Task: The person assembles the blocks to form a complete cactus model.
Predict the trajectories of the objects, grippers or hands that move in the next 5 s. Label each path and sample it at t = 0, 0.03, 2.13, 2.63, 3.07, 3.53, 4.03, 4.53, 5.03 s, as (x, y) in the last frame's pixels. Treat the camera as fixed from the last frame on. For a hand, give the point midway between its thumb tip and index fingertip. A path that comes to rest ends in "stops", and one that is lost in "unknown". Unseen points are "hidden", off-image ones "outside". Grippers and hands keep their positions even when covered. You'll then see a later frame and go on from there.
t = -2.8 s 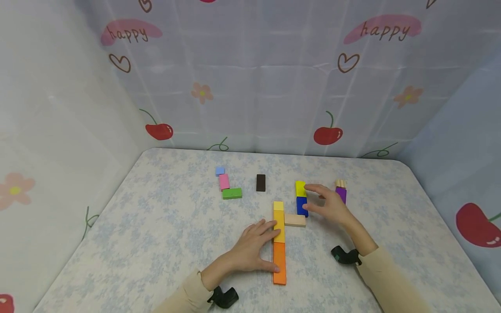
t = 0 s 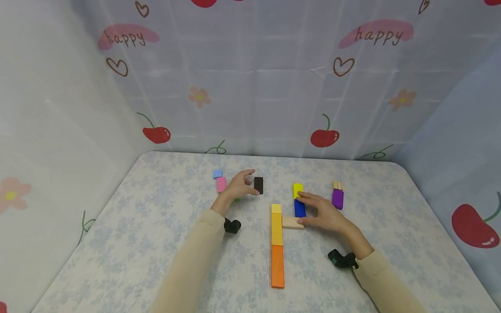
dark brown block: (258, 185) (258, 185) (272, 186) (275, 191) (277, 194) stops
left hand: (259, 181) (259, 181) (271, 185) (276, 190) (277, 193) stops

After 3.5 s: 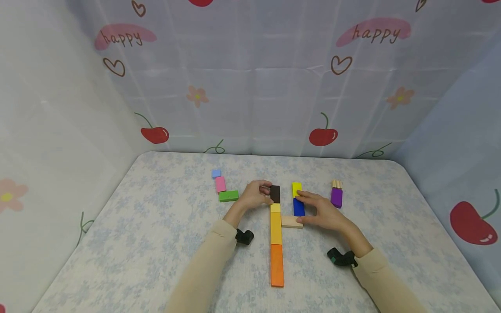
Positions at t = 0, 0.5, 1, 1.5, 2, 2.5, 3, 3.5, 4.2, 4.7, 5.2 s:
left hand: (275, 193) (276, 194) (275, 195) (275, 194) (276, 195) (281, 215) (281, 223) stops

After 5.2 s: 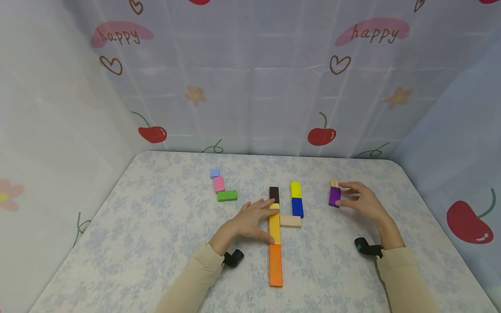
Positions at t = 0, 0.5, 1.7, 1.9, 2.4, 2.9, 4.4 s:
purple block: (334, 197) (335, 196) (334, 196) (335, 196) (331, 193) (322, 186) (283, 173)
right hand: (340, 192) (340, 196) (339, 196) (339, 196) (335, 192) (327, 185) (286, 172)

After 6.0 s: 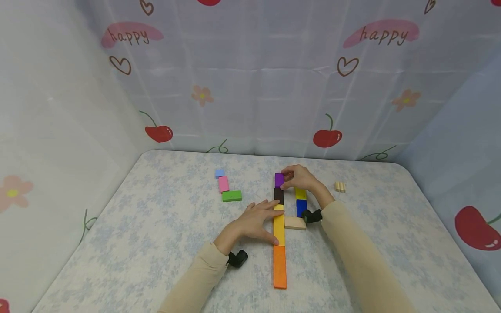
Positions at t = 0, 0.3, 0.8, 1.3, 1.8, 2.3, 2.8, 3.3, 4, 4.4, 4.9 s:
right hand: (283, 180) (283, 180) (283, 180) (294, 177) (322, 177) (341, 176) (346, 177) (345, 182) stops

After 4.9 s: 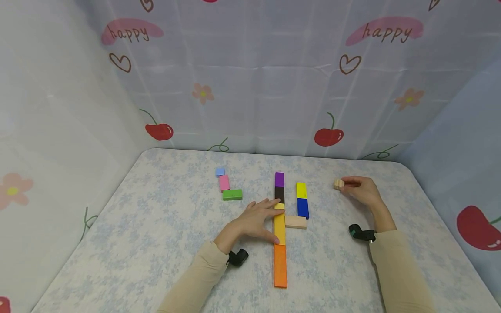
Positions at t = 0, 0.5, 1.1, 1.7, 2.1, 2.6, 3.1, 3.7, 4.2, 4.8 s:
small ridged wooden block: (339, 184) (331, 171) (311, 161) (292, 159) (285, 160) (281, 164) (280, 167) stops
right hand: (344, 183) (336, 171) (316, 161) (297, 158) (289, 160) (285, 164) (284, 167) (285, 168) (285, 168) (290, 165)

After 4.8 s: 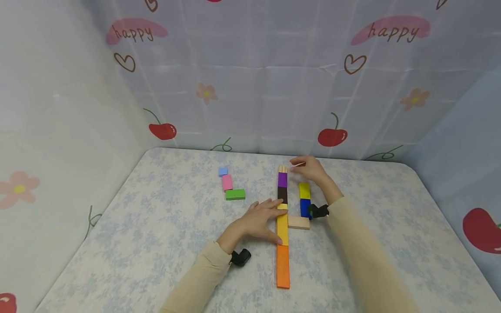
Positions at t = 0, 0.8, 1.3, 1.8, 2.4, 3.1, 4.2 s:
right hand: (293, 165) (310, 180) (309, 195) (308, 204) (305, 209) (305, 209) unknown

